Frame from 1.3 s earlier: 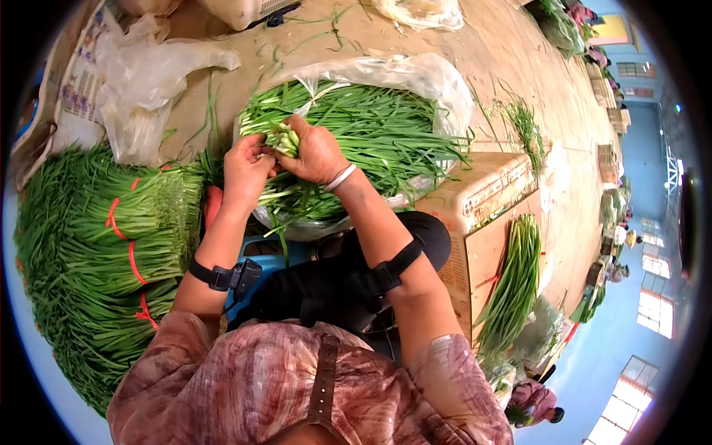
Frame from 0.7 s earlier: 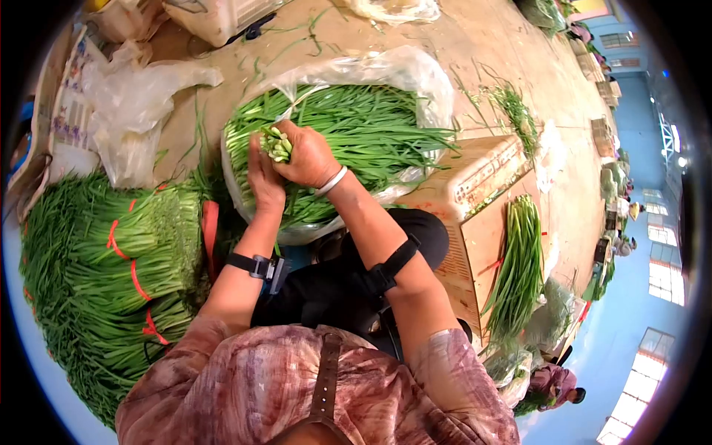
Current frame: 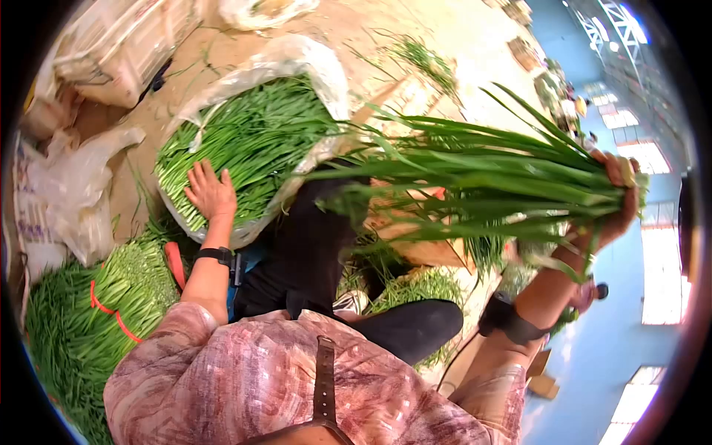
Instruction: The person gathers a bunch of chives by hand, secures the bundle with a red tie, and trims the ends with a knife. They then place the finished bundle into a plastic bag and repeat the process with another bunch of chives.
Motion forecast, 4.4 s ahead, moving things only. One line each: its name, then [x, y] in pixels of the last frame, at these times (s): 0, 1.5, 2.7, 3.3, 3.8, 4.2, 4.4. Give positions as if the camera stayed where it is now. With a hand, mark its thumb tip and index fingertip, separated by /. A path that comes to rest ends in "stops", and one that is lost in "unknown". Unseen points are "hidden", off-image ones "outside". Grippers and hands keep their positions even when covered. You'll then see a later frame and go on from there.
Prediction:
handful of green chives: [489, 178] [453, 263] [437, 249] [434, 242] [434, 223] [466, 247] [426, 234]
left hand: [223, 167]/[204, 157] [427, 281]/[436, 300] [397, 272]/[397, 275] [394, 279]/[398, 272] [397, 261]/[395, 257] [409, 259]/[412, 241] [393, 250]/[393, 235]
right hand: [630, 189]/[630, 162] [501, 211]/[498, 198] [495, 279]/[493, 273] [460, 262]/[452, 251] [465, 303]/[470, 302] [509, 278]/[515, 265] [467, 274]/[471, 264]

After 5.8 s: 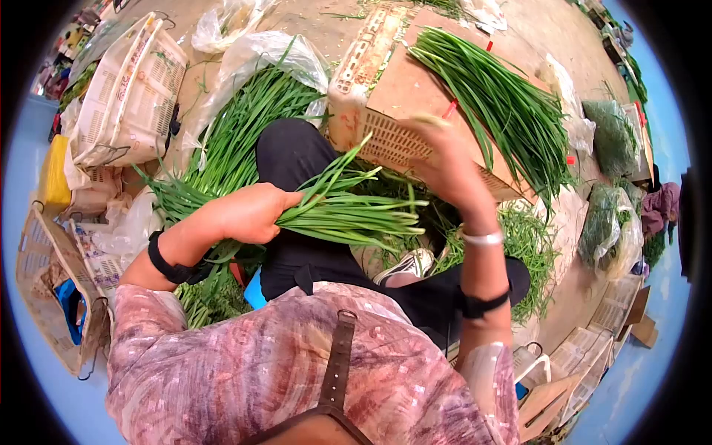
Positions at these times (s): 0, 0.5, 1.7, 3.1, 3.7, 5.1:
handful of green chives: [306, 209] [286, 166] [293, 175] [294, 163] [278, 172] [486, 131]
left hand: [271, 224]/[309, 200] [227, 185]/[269, 161] [249, 181]/[277, 168] [257, 165]/[264, 133] [243, 173]/[278, 148] [446, 90]/[463, 97]
right hand: [417, 156]/[405, 129] [443, 171]/[445, 164] [381, 108]/[384, 84] [391, 204]/[398, 162] [445, 187]/[448, 185] [514, 113]/[499, 83]

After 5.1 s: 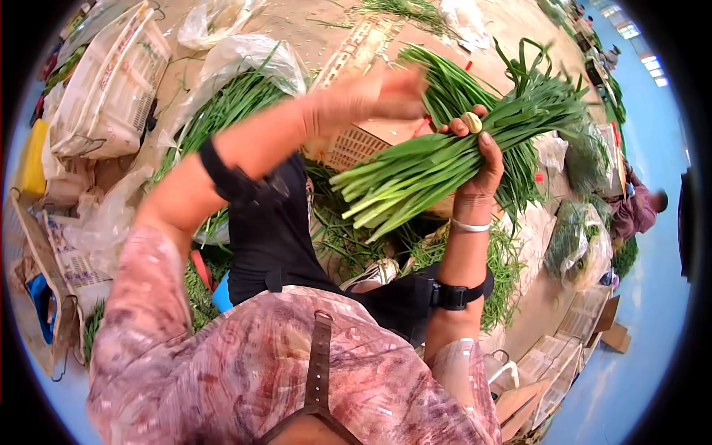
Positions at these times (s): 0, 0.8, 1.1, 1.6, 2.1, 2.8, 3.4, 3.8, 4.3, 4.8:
handful of green chives: [456, 150] [443, 167] [454, 174] [469, 274] [449, 264] [437, 259] [429, 260] [497, 141] [459, 59] hidden
large bundle of green chives: [462, 98] [462, 98] [462, 98] [462, 98] [462, 98] [462, 98] [462, 98] [462, 98] [462, 98] [477, 72]
left hand: [421, 111]/[437, 117] [387, 241]/[404, 219] [393, 248]/[405, 237] [415, 297]/[415, 295] [396, 294]/[395, 291] [389, 291]/[391, 287] [377, 270]/[374, 269] [447, 63]/[459, 102] [438, 80]/[459, 65] [421, 86]/[455, 50]
right hand: [485, 134]/[473, 105] [452, 148]/[444, 122] [473, 169]/[457, 133] [528, 291]/[526, 285] [490, 282]/[493, 273] [476, 266]/[501, 242] [405, 253]/[403, 230] [510, 150]/[505, 122] [458, 63]/[461, 50] [451, 80]/[451, 70]

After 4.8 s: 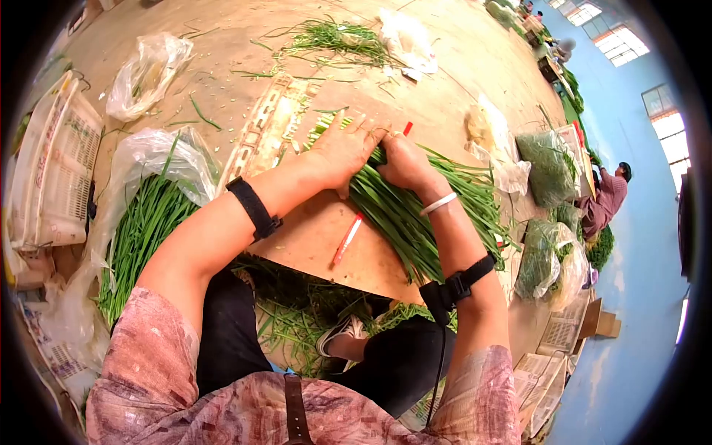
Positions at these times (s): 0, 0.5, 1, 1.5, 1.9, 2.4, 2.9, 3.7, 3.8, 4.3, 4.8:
large bundle of green chives: [406, 195] [404, 188] [401, 200] [400, 194] [401, 197] [402, 203] [417, 203] [421, 201] [422, 203] [413, 202] [403, 200]
red tie strip: [350, 234] [350, 234] [350, 234] [395, 145] [390, 143] [357, 234] [349, 233] [374, 182] [371, 187] [361, 214] [380, 142]
left hand: [342, 180]/[385, 120] [339, 189]/[379, 129] [345, 190]/[375, 142] [344, 189]/[371, 152] [346, 189]/[371, 150] [346, 189]/[372, 153] [347, 188]/[386, 148] [347, 199]/[389, 149] [345, 207]/[389, 150] [347, 204]/[383, 152] [353, 202]/[379, 157]
right hand: [383, 161]/[383, 144] [389, 137]/[384, 132] [387, 147]/[385, 153] [392, 128]/[397, 125] [387, 131]/[390, 129] [382, 157]/[382, 156] [354, 242]/[351, 232] [374, 183]/[377, 182] [371, 190]/[374, 188] [411, 150]/[418, 142] [380, 129]/[383, 128]

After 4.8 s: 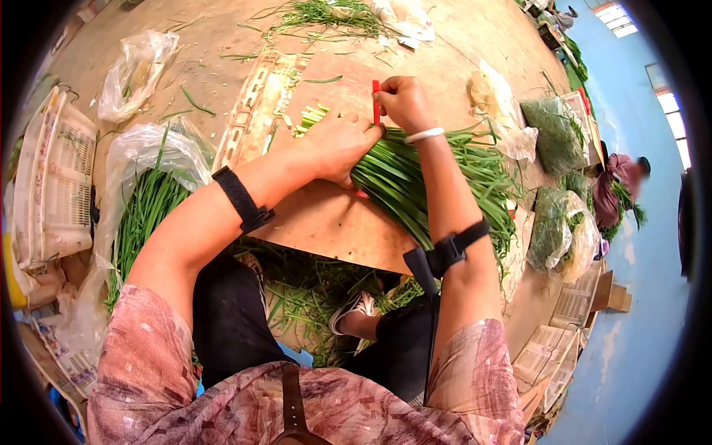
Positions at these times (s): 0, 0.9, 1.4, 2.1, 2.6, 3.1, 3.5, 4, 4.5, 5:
large bundle of green chives: [406, 169] [409, 175] [421, 176] [421, 190] [421, 192] [416, 188] [423, 193] stops
red tie strip: [376, 109] [370, 132] [367, 151] [361, 171] [362, 171] [359, 164] [369, 149] [368, 160] [366, 170] [365, 180]
left hand: [352, 174]/[376, 125] [351, 179]/[365, 136] [353, 173]/[383, 132] [351, 167]/[374, 143] [375, 138]/[372, 153] [373, 141]/[367, 148] [366, 141]/[369, 145] [363, 132]/[366, 132] [362, 141]/[362, 143] [348, 156]/[353, 153]
right hand: [376, 96]/[379, 94] [372, 133]/[372, 131] [359, 194]/[357, 188] [363, 164]/[368, 161] [365, 156]/[369, 159] [355, 166]/[373, 153] [360, 161]/[365, 161] [363, 154]/[367, 156] [359, 165]/[367, 168] [379, 157]/[382, 164]

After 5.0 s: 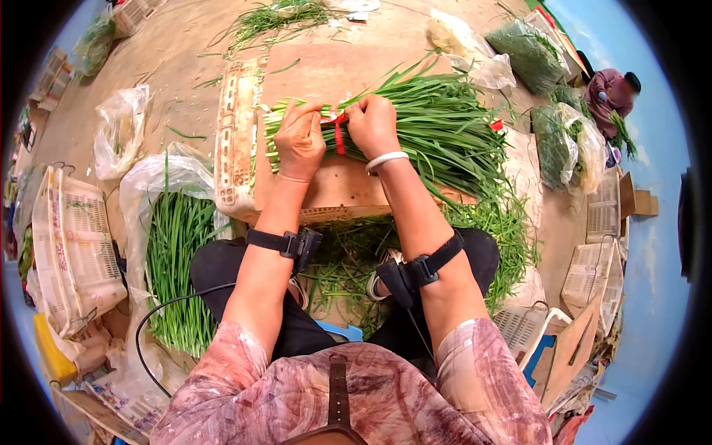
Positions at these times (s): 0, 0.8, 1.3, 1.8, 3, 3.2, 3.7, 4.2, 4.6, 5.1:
large bundle of green chives: [400, 128] [384, 131] [396, 132] [396, 132] [401, 125] [385, 121] [377, 143] [372, 142] [329, 135] [308, 133]
red tie strip: [338, 125] [339, 137] [338, 134] [340, 136] [279, 62] [366, 86] hidden hidden hidden hidden
wooden-handled knife: hidden hidden hidden hidden [480, 263] [480, 263] [480, 263] [479, 259] [543, 246] [487, 201]
left hand: [318, 112]/[322, 107] [333, 146]/[340, 134] [326, 130]/[338, 124] [325, 123]/[334, 112] [255, 27]/outside [389, 69]/outside [404, 178]/[424, 121] [400, 186]/[443, 125] [402, 177]/[428, 131] [401, 171]/[418, 144]
right hand: [347, 105]/[352, 111] [341, 110]/[343, 98] [340, 130]/[347, 120] [344, 129]/[345, 121] [378, 109]/[400, 22] [523, 188]/[531, 152] [447, 275]/[444, 282] [454, 269]/[451, 279] [520, 269]/[514, 270] [463, 251]/[465, 246]

